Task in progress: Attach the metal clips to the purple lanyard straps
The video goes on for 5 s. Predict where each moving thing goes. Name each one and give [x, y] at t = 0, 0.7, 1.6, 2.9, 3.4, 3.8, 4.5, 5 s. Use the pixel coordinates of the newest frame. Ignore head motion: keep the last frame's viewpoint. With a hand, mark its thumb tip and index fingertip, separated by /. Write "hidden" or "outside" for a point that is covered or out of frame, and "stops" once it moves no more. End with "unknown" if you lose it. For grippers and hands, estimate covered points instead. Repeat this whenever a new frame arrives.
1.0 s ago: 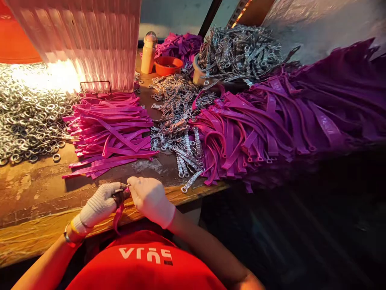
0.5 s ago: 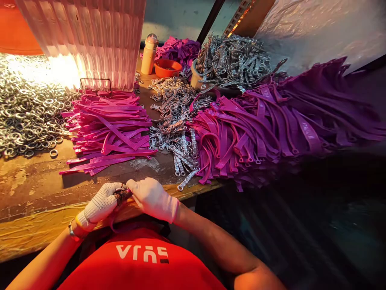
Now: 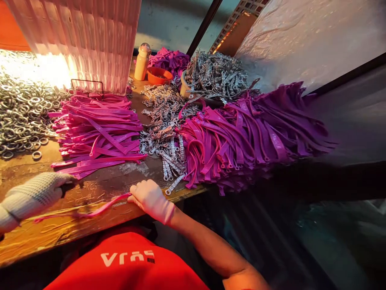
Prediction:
small metal pliers: [105, 201] [100, 202] [101, 229] [117, 160] [118, 210] [117, 210] [71, 204] [99, 206]
purple lanyard strap with clip: [90, 214] [97, 221] stops
purple lanyard strap: hidden hidden hidden [90, 144] [114, 185] [119, 181] [105, 200] [119, 194]
silver metal clip: hidden [145, 148] [102, 235] [141, 207] [125, 214] [126, 215] [140, 192] [138, 188]
right hand: [128, 196]/[137, 191] [149, 147]/[149, 146] [120, 213]/[107, 206] [139, 193]/[134, 184] [129, 194]/[127, 189] [131, 206]/[129, 196] [139, 171]/[144, 168] [147, 155]/[144, 152]

